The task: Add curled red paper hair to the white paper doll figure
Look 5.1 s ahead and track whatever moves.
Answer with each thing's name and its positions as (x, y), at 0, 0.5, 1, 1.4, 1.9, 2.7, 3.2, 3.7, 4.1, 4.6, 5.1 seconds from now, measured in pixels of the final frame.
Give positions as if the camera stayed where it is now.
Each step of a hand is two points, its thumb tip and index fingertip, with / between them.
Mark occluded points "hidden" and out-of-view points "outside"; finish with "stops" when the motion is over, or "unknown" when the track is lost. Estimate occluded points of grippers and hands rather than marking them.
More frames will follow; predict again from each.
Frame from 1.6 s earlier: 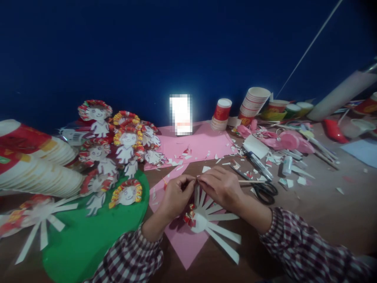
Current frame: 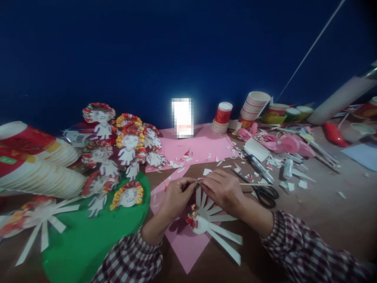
white paper doll head with fanned strips and red curls: (201, 222) (201, 221) (200, 223) (200, 222) (200, 220) (199, 220) (199, 218) (199, 218) (197, 217) (199, 216) (200, 214)
left hand: (197, 183)/(202, 181) (197, 183)/(201, 183) (197, 182)/(199, 188) (197, 182)/(199, 187) (196, 182)/(199, 184) (197, 184)/(199, 182) (196, 188)/(200, 183) (197, 183)/(198, 193) (197, 183)/(198, 190) (197, 185)/(200, 186) (198, 185)/(201, 184)

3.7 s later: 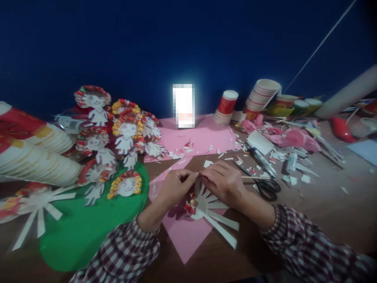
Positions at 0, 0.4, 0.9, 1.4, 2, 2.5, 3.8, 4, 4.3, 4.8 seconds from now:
white paper doll head with fanned strips and red curls: (199, 209) (197, 208) (199, 207) (200, 205) (201, 205) (201, 205) (202, 201) stops
left hand: (198, 174)/(199, 184) (198, 174)/(199, 182) (198, 176)/(200, 178) (199, 177)/(201, 176) (197, 181)/(201, 178) (200, 177)/(199, 185) (199, 180)/(202, 176) (198, 179)/(200, 178) (199, 176)/(198, 183) (198, 177)/(199, 178)

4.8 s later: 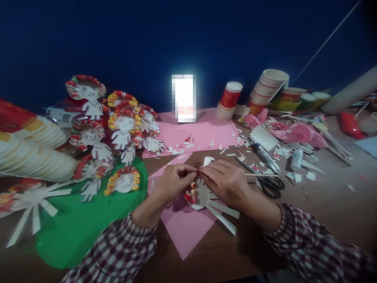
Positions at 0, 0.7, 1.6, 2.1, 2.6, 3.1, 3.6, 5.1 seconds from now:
white paper doll head with fanned strips and red curls: (201, 197) (200, 195) (199, 194) (200, 193) (202, 191) (203, 186) stops
left hand: (199, 174)/(199, 174) (200, 174)/(196, 166) (198, 172)/(196, 166) (200, 174)/(197, 166) (199, 170)/(202, 172) (202, 176)/(203, 170) (200, 175)/(203, 173) (200, 175)/(201, 173)

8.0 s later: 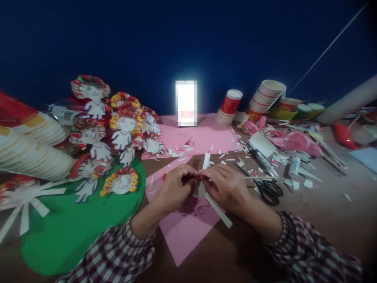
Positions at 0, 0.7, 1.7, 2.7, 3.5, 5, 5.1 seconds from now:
white paper doll head with fanned strips and red curls: (200, 189) (200, 188) (198, 178) stops
thin wooden stick: (246, 178) (244, 173) (225, 155) (226, 158) (223, 158) (227, 159) (227, 158)
left hand: (196, 179)/(202, 178) (196, 181)/(202, 178) (192, 173)/(193, 171) stops

